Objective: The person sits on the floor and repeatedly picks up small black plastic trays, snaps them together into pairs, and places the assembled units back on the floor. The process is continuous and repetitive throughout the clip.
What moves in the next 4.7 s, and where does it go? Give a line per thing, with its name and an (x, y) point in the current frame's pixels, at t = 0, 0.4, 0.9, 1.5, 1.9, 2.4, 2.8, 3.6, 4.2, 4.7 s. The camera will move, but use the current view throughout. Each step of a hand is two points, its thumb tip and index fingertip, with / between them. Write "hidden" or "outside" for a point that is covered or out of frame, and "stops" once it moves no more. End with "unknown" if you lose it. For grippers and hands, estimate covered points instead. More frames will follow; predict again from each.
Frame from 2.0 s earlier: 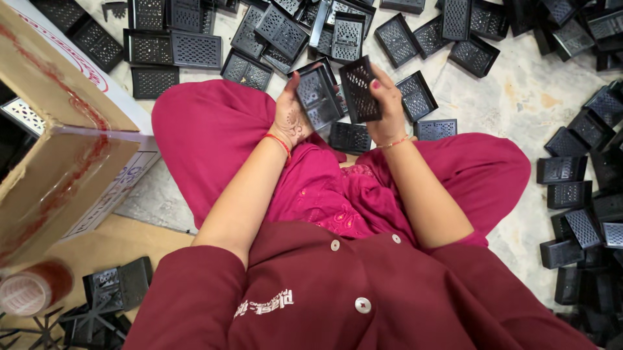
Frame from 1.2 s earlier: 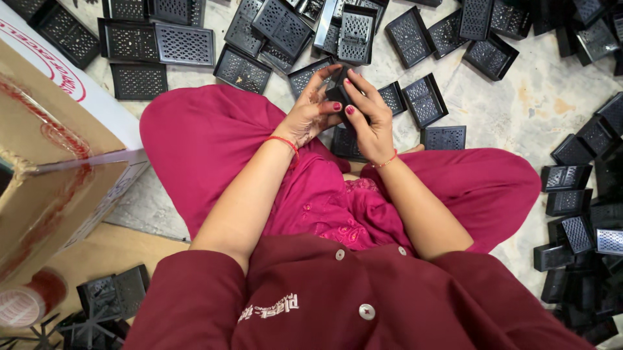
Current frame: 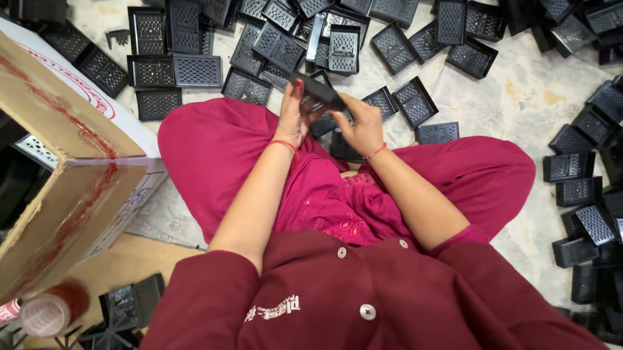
black perforated plastic tray: (315, 93) (186, 86) hidden hidden hidden hidden hidden hidden hidden hidden
black perforated plastic lid: (320, 88) (187, 75) hidden hidden hidden hidden hidden hidden hidden hidden
black perforated plastic tray: hidden (321, 119) (323, 125) (322, 109) (313, 100) (316, 91) (319, 97) (324, 96) (328, 102) (324, 103)
black perforated plastic lid: hidden hidden hidden hidden hidden (412, 8) (403, 27) (331, 96) stops
left hand: (298, 82)/(307, 74) (174, 112)/(170, 95) unknown
right hand: (335, 113)/(337, 96) (335, 110)/(331, 105) (332, 144)/(327, 105) (330, 125)/(337, 99) (343, 98)/(318, 126) (409, 26)/outside (406, 52)/outside (331, 119)/(329, 86) (339, 109)/(333, 85) (335, 115)/(331, 81)

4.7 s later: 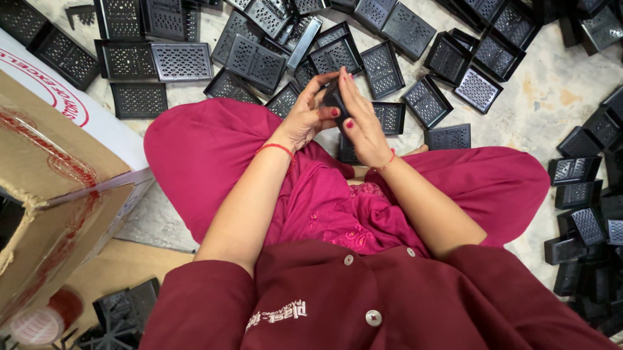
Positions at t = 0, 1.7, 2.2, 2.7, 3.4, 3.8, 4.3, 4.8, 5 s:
black perforated plastic lid: (477, 89) (477, 89) (467, 81) (447, 68) (379, 122) (356, 132) (350, 120) (348, 106) (352, 105)
black perforated plastic tray: (446, 56) (446, 56) (446, 56) (446, 45) (365, 64) (327, 126) (341, 121) (340, 107) (343, 105)
right hand: (346, 121)/(341, 78) (410, 73)/(420, 51) (452, 96)/(472, 68) (458, 49)/(458, 43) (376, 92)/(370, 81) (352, 108)/(348, 95) (346, 105)/(346, 77) (352, 117)/(346, 88) (357, 113)/(350, 86)

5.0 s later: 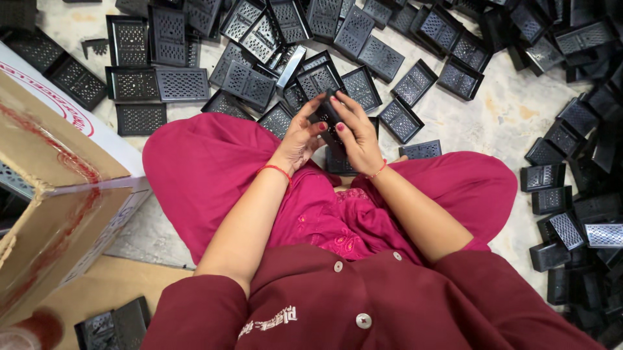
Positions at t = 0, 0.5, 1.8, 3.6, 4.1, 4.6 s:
black perforated plastic lid: (334, 117) (332, 113) (320, 106) hidden hidden hidden
black perforated plastic tray: (327, 120) (325, 115) (316, 111) hidden hidden hidden
left hand: (325, 125)/(324, 95) (326, 125)/(323, 92) (292, 94)/(302, 92) outside (353, 146)/(351, 136) (353, 178)/(359, 155)
right hand: (339, 126)/(332, 101) (339, 129)/(330, 107) (333, 119)/(333, 103) (328, 122)/(327, 121) (346, 153)/(338, 121) (345, 117)/(348, 82)

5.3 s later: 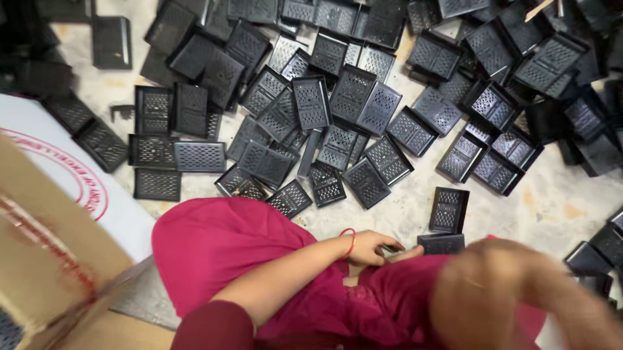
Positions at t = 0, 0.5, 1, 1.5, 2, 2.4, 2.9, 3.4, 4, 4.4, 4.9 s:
left hand: (382, 263)/(401, 249) (399, 253)/(408, 239) (382, 241)/(395, 236) (377, 233)/(390, 233) (371, 233)/(388, 233) (368, 238)/(386, 240) (366, 238)/(386, 242) (377, 239)/(391, 233) (377, 238)/(392, 232) (377, 237)/(393, 231) (375, 237)/(391, 236)
right hand: (487, 220)/(447, 219) (384, 167)/(397, 134) (354, 187)/(364, 151) (353, 185)/(362, 151) (348, 185)/(359, 149) (347, 178)/(354, 146) (347, 179)/(354, 148) (347, 181)/(355, 151) (346, 182)/(354, 152) (346, 183)/(353, 152) (348, 180)/(357, 164)

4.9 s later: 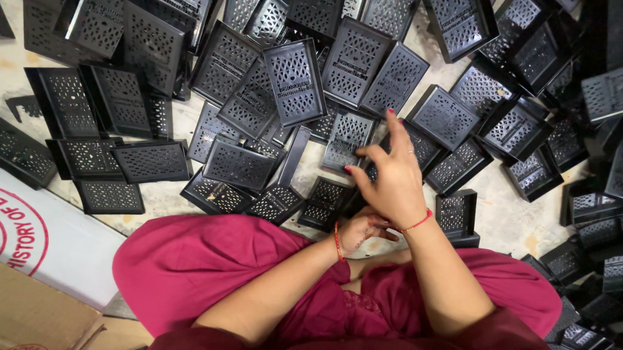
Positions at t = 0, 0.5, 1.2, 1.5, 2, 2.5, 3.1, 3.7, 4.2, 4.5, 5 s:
black perforated plastic tray: hidden hidden (342, 181) (346, 186) (362, 190) (358, 177) (301, 198) (289, 208) (295, 199) (301, 192) (307, 193)
black perforated plastic tray: (463, 241) (463, 241) (463, 241) (463, 241) (463, 241) (463, 241) (463, 241) (463, 241) (463, 241) (463, 241) (393, 206)
left hand: (379, 216)/(397, 214) (382, 217)/(398, 215) (330, 170)/(352, 131) (337, 177)/(361, 139) (355, 183)/(384, 158) (357, 163)/(379, 147) (297, 180)/(302, 161) (268, 180)/(289, 161) (280, 169)/(300, 153) (294, 162)/(310, 149) (303, 162)/(319, 153)
right hand: (350, 170)/(361, 150) (347, 184)/(354, 174) (361, 218)/(360, 212) (366, 186)/(365, 175) (391, 138)/(397, 128) (391, 126)/(398, 121) (330, 193)/(331, 179) (301, 206)/(297, 196) (323, 207)/(322, 197) (353, 181)/(363, 165) (389, 208)/(417, 173)

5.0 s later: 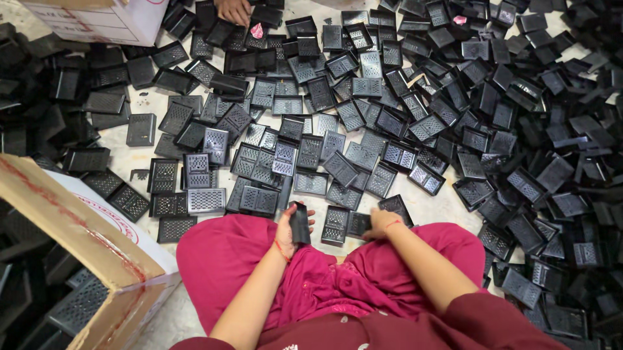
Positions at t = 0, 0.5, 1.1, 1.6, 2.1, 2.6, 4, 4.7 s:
black perforated plastic tray: (359, 224) (343, 224) stops
black perforated plastic tray: (395, 210) (397, 214) (380, 221) (360, 205) (348, 199) stops
left hand: (294, 202)/(304, 199) (300, 203)/(311, 200) (300, 204)/(310, 200) (293, 207)/(306, 203) (288, 209)/(300, 204) (291, 207)/(303, 201) (281, 209)/(296, 207) (286, 212)/(304, 211)
right hand: (362, 238)/(374, 212) (390, 211)/(412, 202) (386, 236)/(400, 227) (362, 206)/(368, 208) (401, 241)/(408, 236) (395, 231)/(397, 223) (365, 157)/(373, 147) (520, 220)/(521, 257)

